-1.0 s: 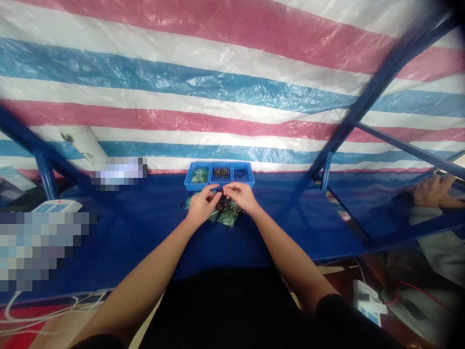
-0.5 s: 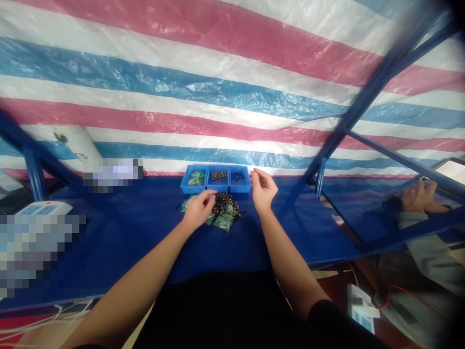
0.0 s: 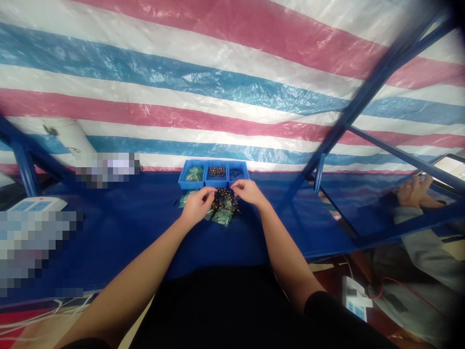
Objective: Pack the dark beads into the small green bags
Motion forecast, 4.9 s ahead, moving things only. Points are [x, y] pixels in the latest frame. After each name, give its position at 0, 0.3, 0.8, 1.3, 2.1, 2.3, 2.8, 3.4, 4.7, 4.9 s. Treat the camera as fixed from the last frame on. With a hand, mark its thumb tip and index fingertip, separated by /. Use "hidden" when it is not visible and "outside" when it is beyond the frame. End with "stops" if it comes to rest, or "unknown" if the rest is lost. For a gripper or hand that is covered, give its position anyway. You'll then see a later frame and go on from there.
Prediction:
right hand: [235, 189]/[232, 189] [241, 209]/[239, 205] [235, 196]/[235, 195] [224, 197]/[222, 197] [222, 195]/[220, 194] [221, 197]/[219, 193] [221, 193]/[219, 192] [220, 194]/[218, 193] [220, 195]/[219, 196] [220, 195]/[218, 190]

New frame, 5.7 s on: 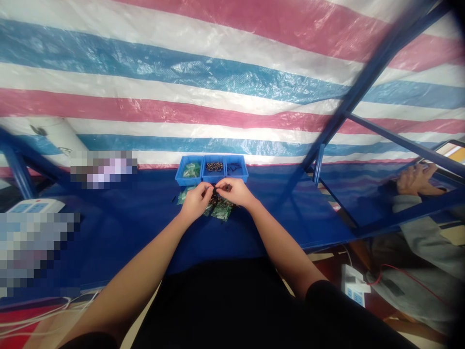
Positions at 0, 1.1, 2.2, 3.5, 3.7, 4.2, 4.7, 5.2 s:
right hand: [219, 191]/[216, 188] [219, 190]/[216, 186] [221, 188]/[219, 186] [233, 188]/[231, 187] [231, 181]/[230, 180] [217, 187]/[218, 188] [216, 187]/[220, 189] [216, 189]/[214, 186]

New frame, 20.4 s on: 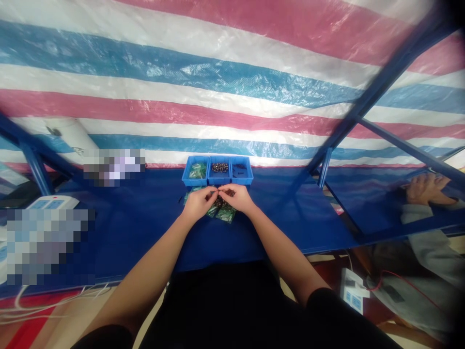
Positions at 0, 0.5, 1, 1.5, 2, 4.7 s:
right hand: [221, 193]/[219, 190] [222, 193]/[220, 188] [228, 184]/[228, 180] [235, 180]/[232, 180] [231, 186]/[230, 187] unknown

